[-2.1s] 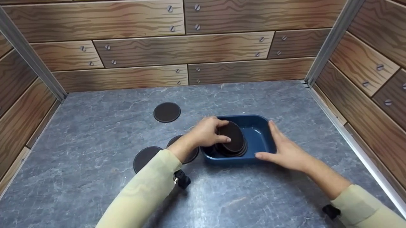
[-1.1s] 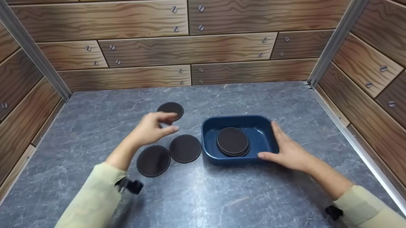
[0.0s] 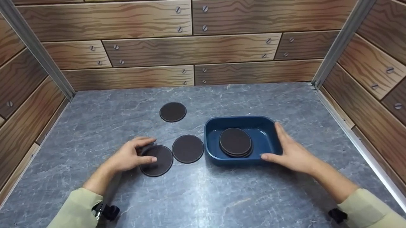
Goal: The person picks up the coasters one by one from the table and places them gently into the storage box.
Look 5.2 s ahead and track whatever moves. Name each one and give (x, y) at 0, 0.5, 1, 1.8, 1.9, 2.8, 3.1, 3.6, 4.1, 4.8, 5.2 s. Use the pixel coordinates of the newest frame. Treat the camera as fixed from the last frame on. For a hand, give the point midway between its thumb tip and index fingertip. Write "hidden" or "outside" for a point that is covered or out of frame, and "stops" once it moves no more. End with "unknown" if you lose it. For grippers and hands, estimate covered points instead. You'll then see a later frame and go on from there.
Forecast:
dark brown round coaster: (156, 160) (156, 160) (156, 160) (156, 160) (156, 160) (156, 159) (154, 156) (152, 155) (157, 142) (188, 123) (212, 122)
left hand: (164, 151) (165, 156) (165, 158) (166, 159) (166, 159) (165, 159) (164, 154) (161, 154) (162, 142) (191, 124) (215, 123)

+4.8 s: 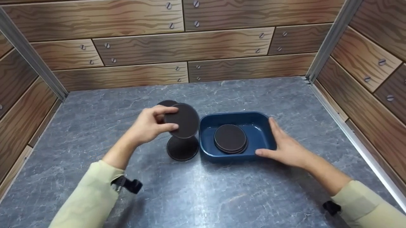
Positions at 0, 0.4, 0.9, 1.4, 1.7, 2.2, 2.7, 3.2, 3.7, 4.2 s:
dark brown round coaster: (181, 120) (206, 119) (219, 126) (225, 131) (229, 133) (228, 137) stops
left hand: (185, 122) (209, 120) (224, 125) (231, 132) (233, 135) (224, 126) (185, 101) (172, 102) (171, 108) (174, 111)

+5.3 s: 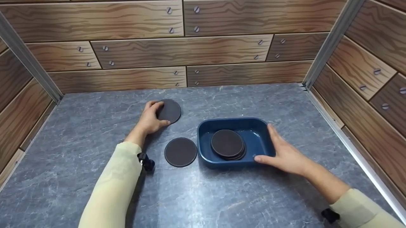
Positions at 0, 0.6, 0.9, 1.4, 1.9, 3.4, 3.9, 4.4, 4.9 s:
dark brown round coaster: (168, 111) (164, 114) (162, 115) (161, 113) (167, 110) (219, 124) (225, 131) (226, 134) (226, 137)
left hand: (174, 115) (169, 115) (168, 115) (166, 114) (173, 111) (224, 124) (231, 130) (232, 134) (230, 137)

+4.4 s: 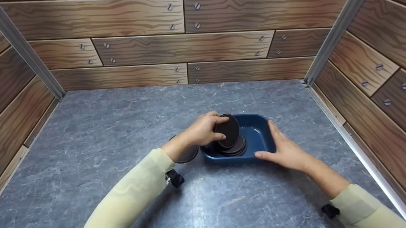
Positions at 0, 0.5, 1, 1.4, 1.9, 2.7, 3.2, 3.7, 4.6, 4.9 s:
left hand: (233, 130) (231, 133) (227, 130) (207, 119) (185, 131) (185, 142) (186, 146) stops

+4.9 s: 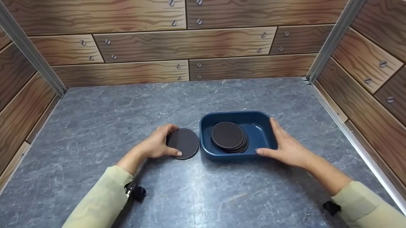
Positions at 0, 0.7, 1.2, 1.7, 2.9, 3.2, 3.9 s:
dark brown round coaster: (183, 144) (177, 139) (171, 135) (169, 125) (202, 116) (211, 120) (223, 130)
left hand: (187, 143) (182, 137) (178, 133) (175, 123) (207, 115) (216, 119) (229, 128)

